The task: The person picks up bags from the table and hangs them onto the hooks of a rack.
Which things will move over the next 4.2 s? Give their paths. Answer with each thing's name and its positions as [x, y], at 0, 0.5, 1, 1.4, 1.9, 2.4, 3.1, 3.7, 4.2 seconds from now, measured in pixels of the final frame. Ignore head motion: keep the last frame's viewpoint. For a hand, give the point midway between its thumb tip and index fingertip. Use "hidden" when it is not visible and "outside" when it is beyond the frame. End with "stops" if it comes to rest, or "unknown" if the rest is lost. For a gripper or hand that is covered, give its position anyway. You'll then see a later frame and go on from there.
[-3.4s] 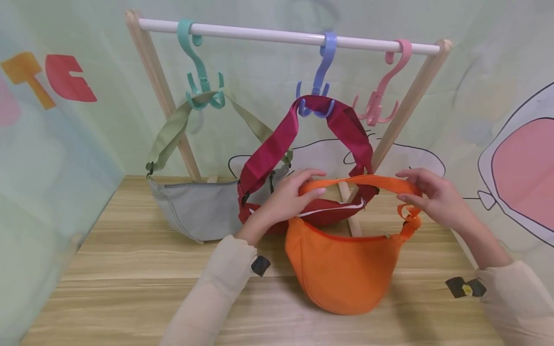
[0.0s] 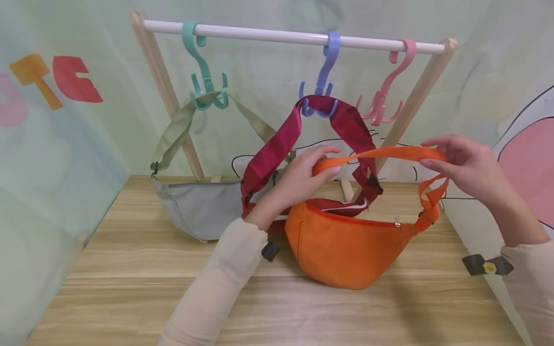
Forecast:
orange crescent shoulder bag: [346, 246] [347, 243] [348, 239] [348, 239] [346, 235] stops
left hand: [329, 161] [336, 152] [336, 149] [333, 149] [332, 147] [332, 153] [333, 158] stops
right hand: [409, 157] [409, 156] [412, 160] [418, 157] [431, 160] [427, 162] stops

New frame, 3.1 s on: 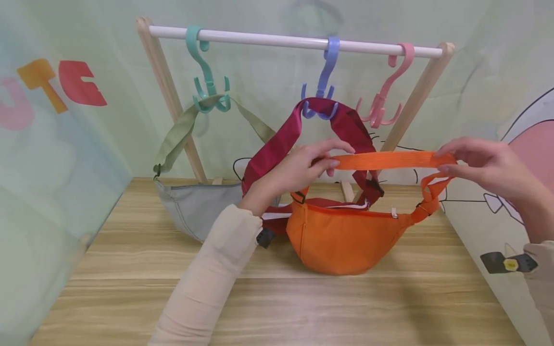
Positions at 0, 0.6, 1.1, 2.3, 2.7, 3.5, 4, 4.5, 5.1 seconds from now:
left hand: [333, 159] [332, 163] [335, 161] [339, 147] [344, 141] [349, 130] [350, 122] stops
right hand: [425, 164] [423, 163] [423, 164] [416, 138] [415, 133] [412, 120] [413, 111] [411, 108] [406, 110]

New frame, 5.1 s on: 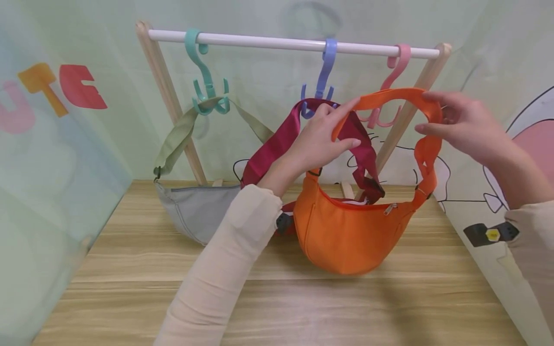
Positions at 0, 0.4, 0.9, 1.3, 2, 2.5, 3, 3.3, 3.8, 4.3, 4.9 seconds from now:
left hand: [347, 121] [345, 122] [346, 127] [345, 130] [343, 141] [343, 147] [342, 151] [342, 154] [338, 154] [330, 157] [319, 164]
right hand: [405, 110] [401, 113] [401, 118] [401, 122] [399, 132] [398, 135] [396, 137] [395, 140] [392, 142] [390, 146] [389, 152]

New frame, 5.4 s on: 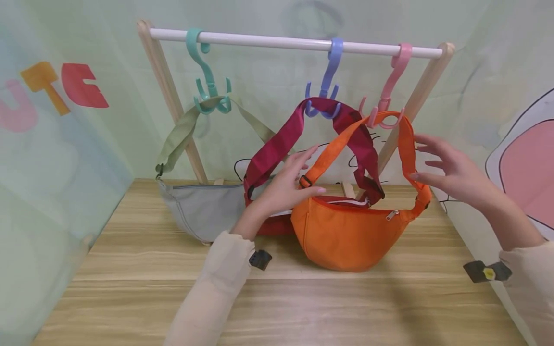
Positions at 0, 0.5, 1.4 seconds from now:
left hand: [311, 168] [300, 174] [274, 189]
right hand: [396, 157] [395, 169] [395, 184]

